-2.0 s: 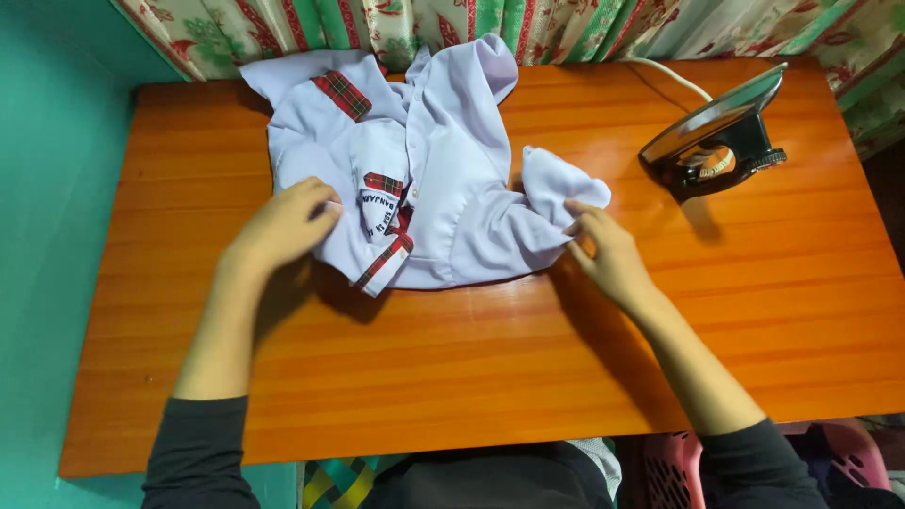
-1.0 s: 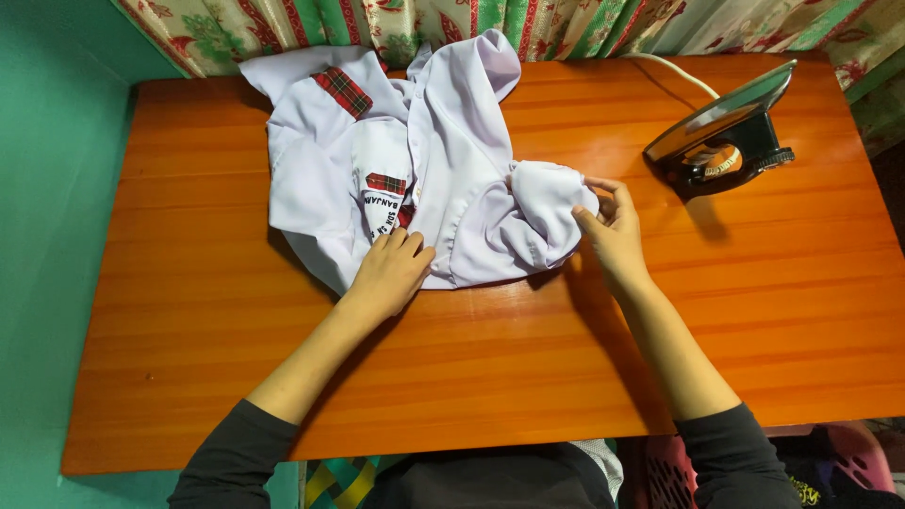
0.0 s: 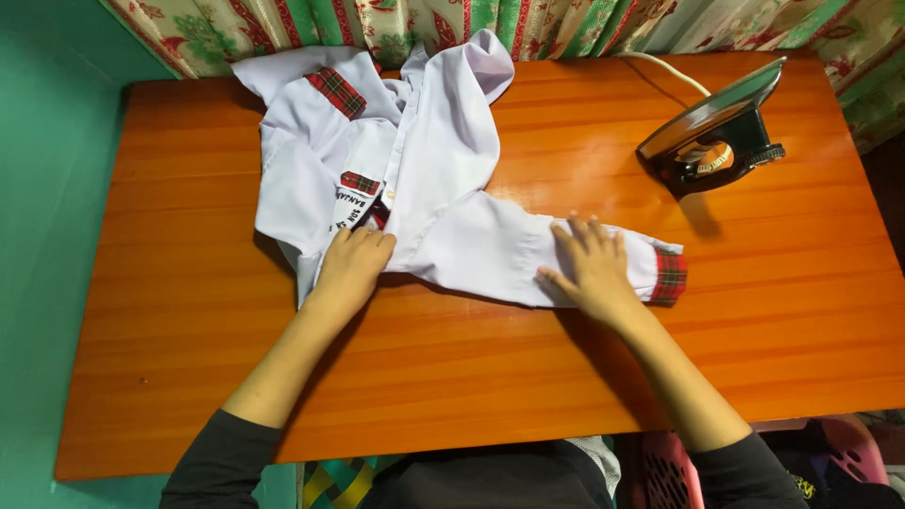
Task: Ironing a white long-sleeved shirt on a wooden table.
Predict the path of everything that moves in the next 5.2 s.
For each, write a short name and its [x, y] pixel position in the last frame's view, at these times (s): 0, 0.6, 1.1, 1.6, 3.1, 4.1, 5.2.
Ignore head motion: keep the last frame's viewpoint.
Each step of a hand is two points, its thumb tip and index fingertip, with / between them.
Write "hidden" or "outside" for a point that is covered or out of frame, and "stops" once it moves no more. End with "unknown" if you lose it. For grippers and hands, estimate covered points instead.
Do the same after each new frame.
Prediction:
left hand: [374, 256]/[384, 250] [418, 264]/[407, 251] [482, 263]/[472, 212] [451, 244]/[445, 202] [475, 258]/[463, 204] [456, 247]/[453, 203] [467, 257]/[455, 211]
right hand: [547, 266]/[563, 226] [532, 271]/[540, 217] [507, 280]/[515, 225] [547, 276]/[563, 221] [550, 264]/[568, 210] [554, 253]/[576, 201] [550, 263]/[568, 214]

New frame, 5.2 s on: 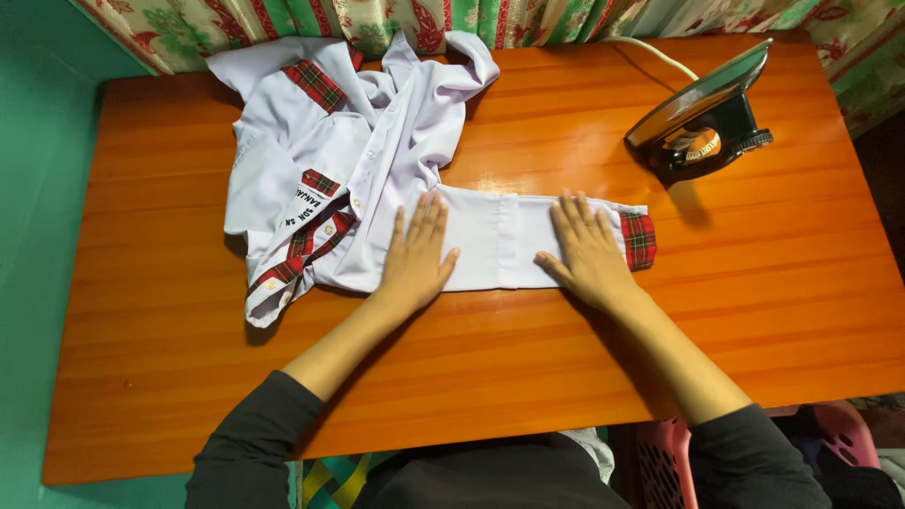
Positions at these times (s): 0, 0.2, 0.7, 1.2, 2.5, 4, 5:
left hand: [456, 251]/[443, 204] [485, 261]/[477, 214] [450, 258]/[435, 206] [468, 264]/[453, 211] [363, 214]/[363, 195] [485, 270]/[470, 220] [488, 258]/[480, 212]
right hand: [539, 254]/[557, 204] [505, 262]/[514, 212] [539, 264]/[553, 210] [520, 252]/[534, 200] [581, 260]/[592, 210] [519, 263]/[527, 212] [501, 260]/[507, 213]

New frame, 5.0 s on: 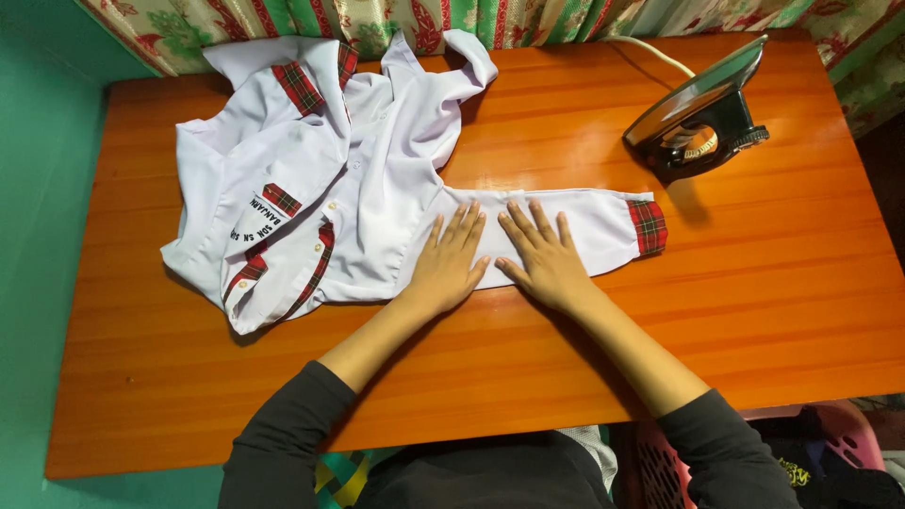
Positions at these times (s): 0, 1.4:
left hand: [488, 258]/[479, 212] [449, 254]/[438, 204]
right hand: [501, 260]/[507, 213] [552, 257]/[570, 199]

